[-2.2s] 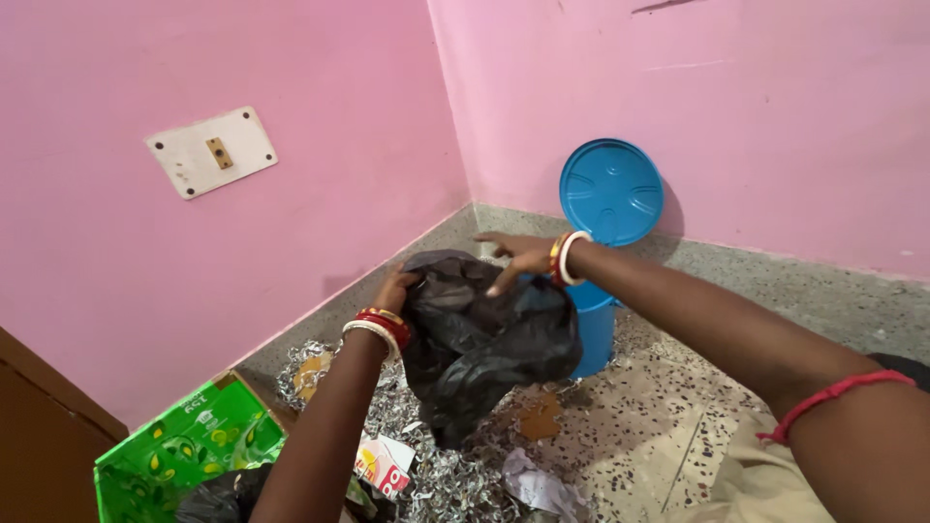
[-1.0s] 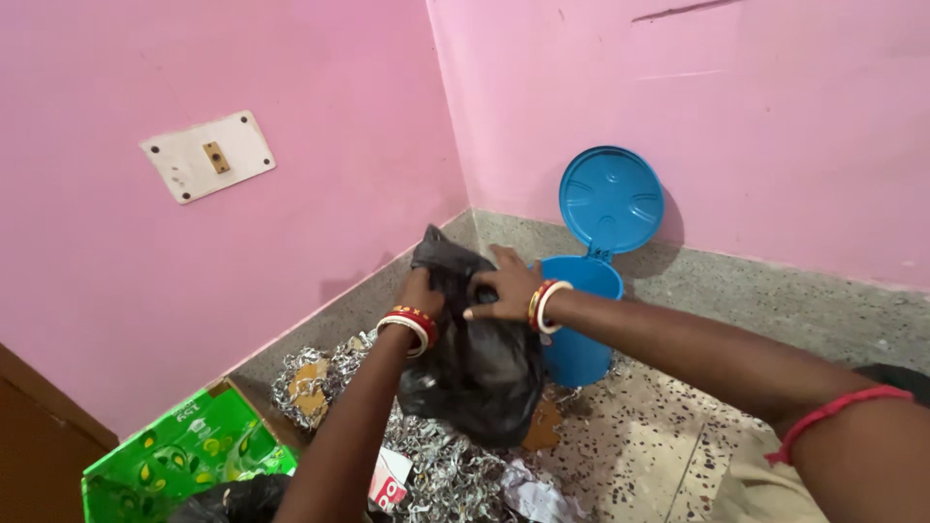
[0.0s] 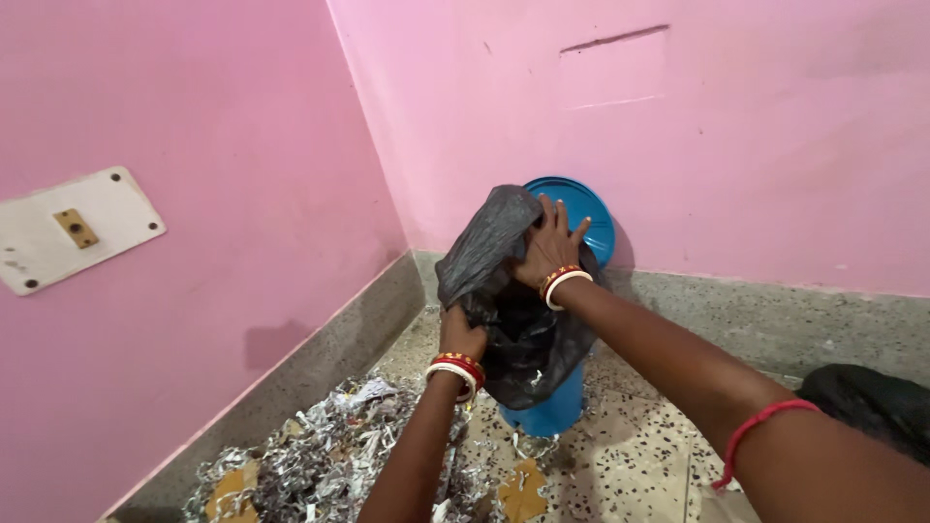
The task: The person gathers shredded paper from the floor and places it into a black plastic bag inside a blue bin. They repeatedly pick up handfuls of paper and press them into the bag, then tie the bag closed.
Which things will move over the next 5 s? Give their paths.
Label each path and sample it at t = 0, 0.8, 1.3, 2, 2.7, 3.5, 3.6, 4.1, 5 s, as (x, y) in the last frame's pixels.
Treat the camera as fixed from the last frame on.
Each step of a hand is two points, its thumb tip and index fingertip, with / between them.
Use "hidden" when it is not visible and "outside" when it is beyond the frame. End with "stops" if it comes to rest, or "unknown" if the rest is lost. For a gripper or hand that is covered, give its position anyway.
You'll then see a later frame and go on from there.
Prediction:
black plastic bag: (516, 305) (543, 326) (548, 330) (537, 352) (535, 357) (526, 348) (529, 351) (526, 344) (527, 357)
left hand: (476, 325)/(462, 293) (533, 322)/(522, 301) (516, 330)/(502, 319) (471, 383)/(465, 368) (462, 348)/(468, 358) (452, 340)/(470, 338) (456, 348)/(477, 350) (471, 348)/(462, 347) (503, 429)/(501, 427)
right hand: (516, 266)/(529, 228) (540, 257)/(540, 227) (535, 287)/(525, 265) (590, 320)/(591, 315) (584, 317)/(590, 315) (515, 297)/(516, 287) (513, 295)/(516, 289) (541, 312)/(539, 302) (605, 333)/(594, 326)

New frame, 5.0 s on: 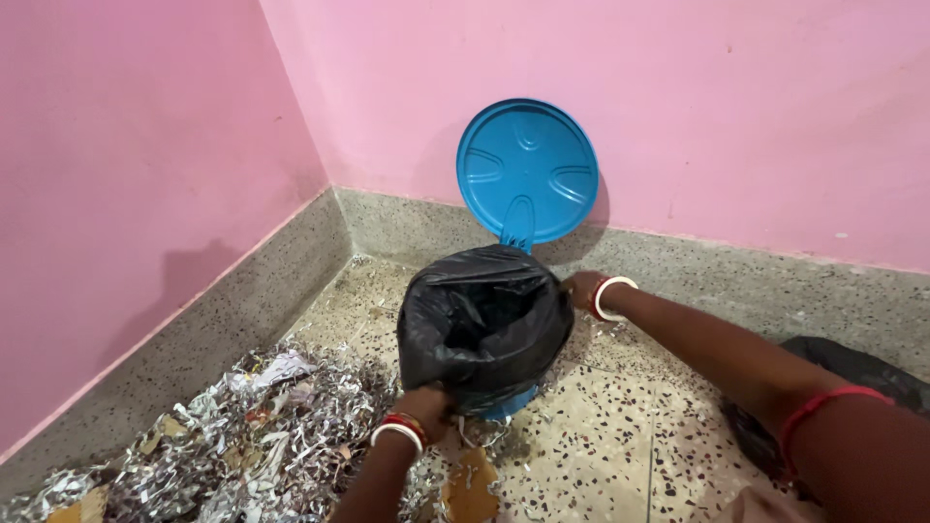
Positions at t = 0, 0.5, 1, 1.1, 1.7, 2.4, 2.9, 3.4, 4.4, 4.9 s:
pile of shredded paper: (254, 443) (254, 443) (254, 443) (254, 443) (254, 443) (254, 443) outside outside outside (246, 509)
crumpled lilac-white paper: hidden hidden hidden hidden hidden outside outside outside (450, 498) (450, 498)
left hand: (454, 415)/(451, 410) (454, 309)/(448, 307) (458, 311)/(447, 294) (457, 313)/(442, 292) (455, 314)/(434, 288) (346, 417)/(295, 376) outside outside outside outside
right hand: (572, 298)/(559, 290) (472, 332)/(474, 332) (476, 343)/(480, 338) (475, 328)/(479, 324) (473, 298)/(472, 296) (337, 374)/(341, 363) outside outside outside outside

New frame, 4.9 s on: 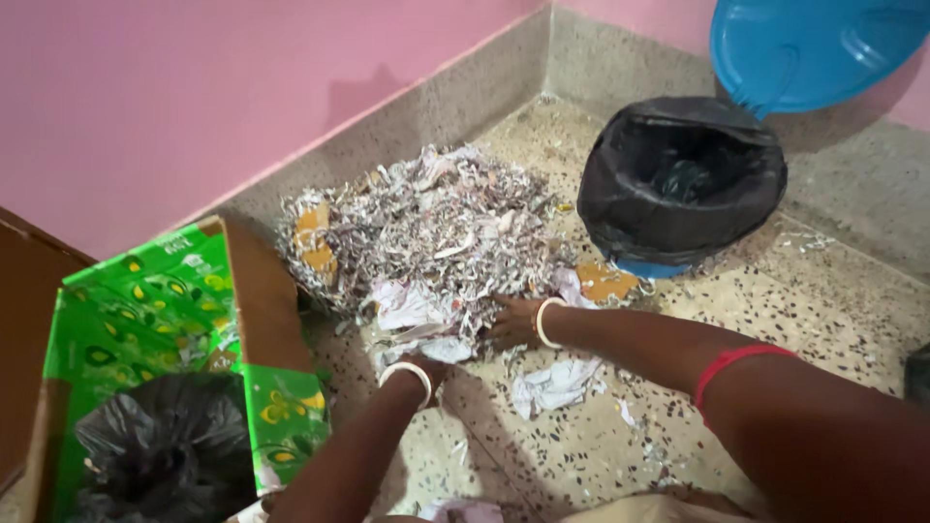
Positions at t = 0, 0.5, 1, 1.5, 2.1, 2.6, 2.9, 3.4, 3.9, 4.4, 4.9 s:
pile of shredded paper: (436, 244) (437, 249) (459, 262) (455, 246) (450, 237) stops
handful of shredded paper: hidden hidden hidden hidden (468, 224) (479, 188) (492, 152) (576, 66) (701, 38) (685, 175) (685, 175)
crumpled white paper: (555, 386) (530, 359) (596, 388) stops
left hand: (438, 397)/(447, 365) (455, 326)/(457, 323) (442, 229)/(436, 211) (466, 254)/(451, 214) (462, 255)/(455, 213) (461, 188)/(462, 174) (479, 159)/(484, 126) (567, 66)/(570, 37) (695, 43)/(698, 6) (689, 158)/(675, 94) (684, 182)/(668, 155)
right hand: (529, 353)/(497, 353) (568, 378)/(554, 386) (538, 198)/(525, 194) (524, 205)/(519, 195) (505, 231)/(479, 202) (502, 202)/(474, 156) (516, 162)/(502, 138) (600, 73)/(592, 45) (724, 44)/(729, 3) (747, 123)/(729, 94) (716, 167)/(712, 166)

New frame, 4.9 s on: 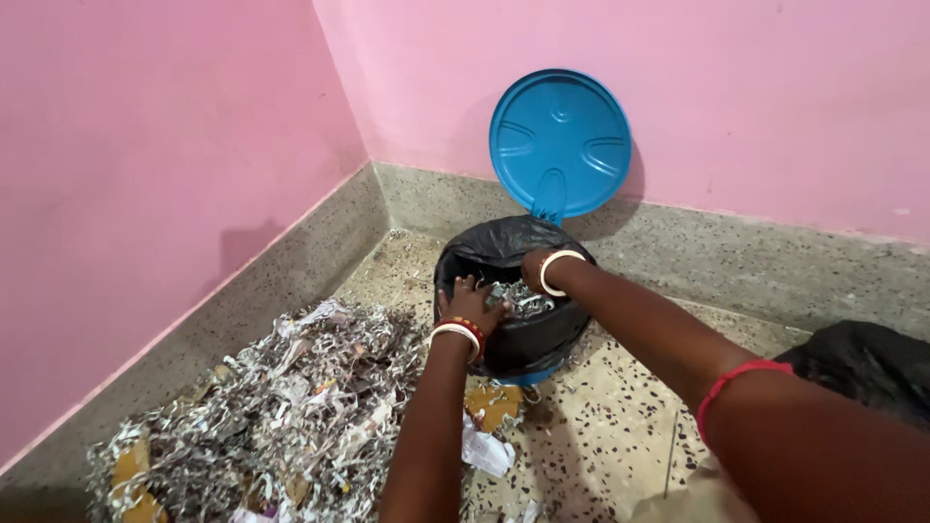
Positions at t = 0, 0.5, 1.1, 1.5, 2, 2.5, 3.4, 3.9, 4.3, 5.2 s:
pile of shredded paper: (283, 421) (283, 421) (283, 421) (283, 421) (297, 451) (287, 469) (272, 503) stops
handful of shredded paper: hidden hidden hidden hidden (336, 443) (320, 426) (305, 345) (376, 258) (466, 228) (505, 310)
left hand: (508, 306)/(490, 284) (511, 317)/(461, 261) (479, 296)/(444, 263) (364, 378)/(317, 327) (335, 480)/(308, 421) (306, 455)/(305, 426) (285, 336)/(278, 310) (346, 243)/(346, 218) (448, 208)/(439, 186) (440, 316)/(402, 252)
right hand: (534, 281)/(532, 279) (498, 230)/(509, 216) (455, 241)/(457, 222) (376, 353)/(355, 314) (369, 459)/(313, 412) (340, 416)/(316, 412) (326, 310)/(303, 298) (395, 224)/(369, 206) (483, 192)/(461, 173) (465, 283)/(440, 253)

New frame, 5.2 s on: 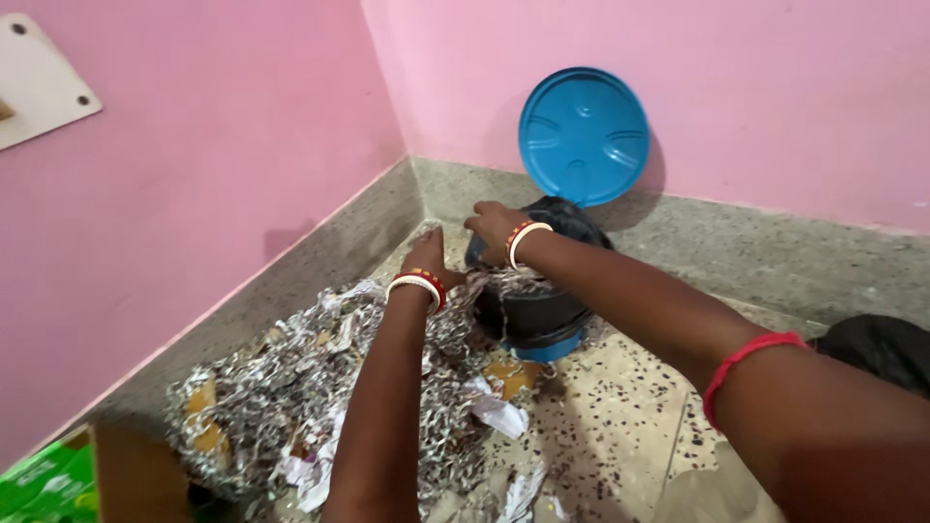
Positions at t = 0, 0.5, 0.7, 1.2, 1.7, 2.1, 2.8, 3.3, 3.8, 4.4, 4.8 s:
handful of shredded paper: hidden hidden hidden (396, 385) (386, 338) (407, 287) (501, 240) (532, 269) stops
left hand: (465, 284)/(435, 227) (391, 367)/(364, 314) (390, 400)/(366, 353) (397, 423)/(380, 398) (370, 355)/(362, 342) (388, 286)/(380, 276) (486, 238)/(471, 206) (517, 281)/(495, 227) (478, 302)/(446, 247) (393, 404)/(366, 345) (394, 453)/(379, 420)
right hand: (488, 255)/(468, 228) (420, 338)/(394, 307) (419, 375)/(373, 342) (407, 377)/(386, 376) (384, 330)/(372, 328) (409, 269)/(396, 262) (497, 207)/(490, 200) (550, 249)/(515, 229) (480, 282)/(457, 253) (416, 380)/(390, 345) (424, 446)/(377, 415)

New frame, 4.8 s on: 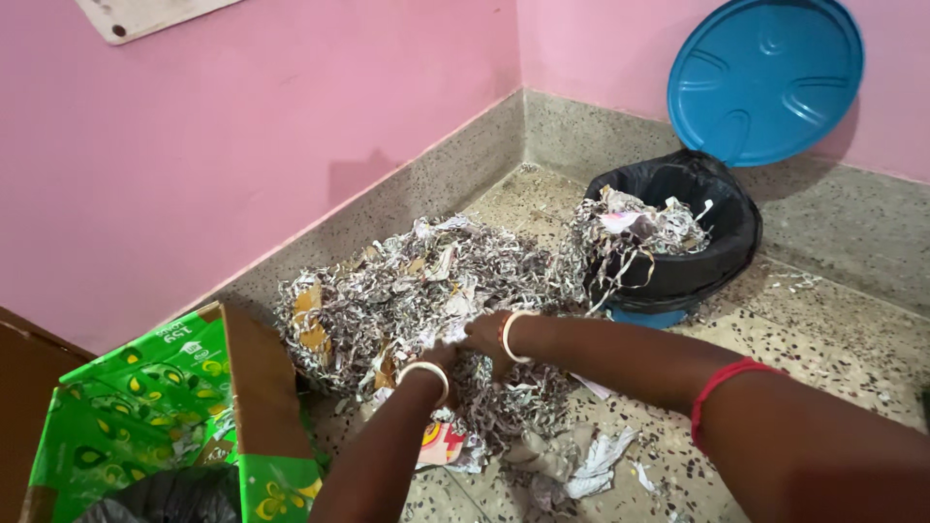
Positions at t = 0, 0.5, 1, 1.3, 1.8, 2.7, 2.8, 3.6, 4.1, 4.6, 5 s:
handful of shredded paper: (468, 363) (474, 358) (494, 283) (535, 236) (638, 175) (697, 185) (697, 185) (697, 185) hidden hidden hidden
handful of shredded paper: hidden hidden hidden hidden hidden (557, 260) (559, 264) (570, 217) (631, 186) (643, 210) (631, 222)
left hand: (469, 386)/(456, 353) (461, 369)/(463, 362) (468, 280)/(465, 262) (498, 223)/(489, 208) (586, 170)/(578, 152) (561, 264)/(533, 229) (563, 284)/(533, 240) (557, 236)/(534, 230) (620, 185)/(611, 163) (631, 247)/(626, 223) (610, 249)/(602, 225)
right hand: (505, 386)/(460, 348) (495, 354)/(484, 350) (499, 252)/(475, 250) (529, 202)/(508, 195) (624, 137)/(607, 127) (579, 282)/(566, 262) (570, 270)/(554, 250) (610, 211)/(589, 180) (660, 184)/(639, 129) (650, 263)/(638, 236) (641, 250)/(643, 245)

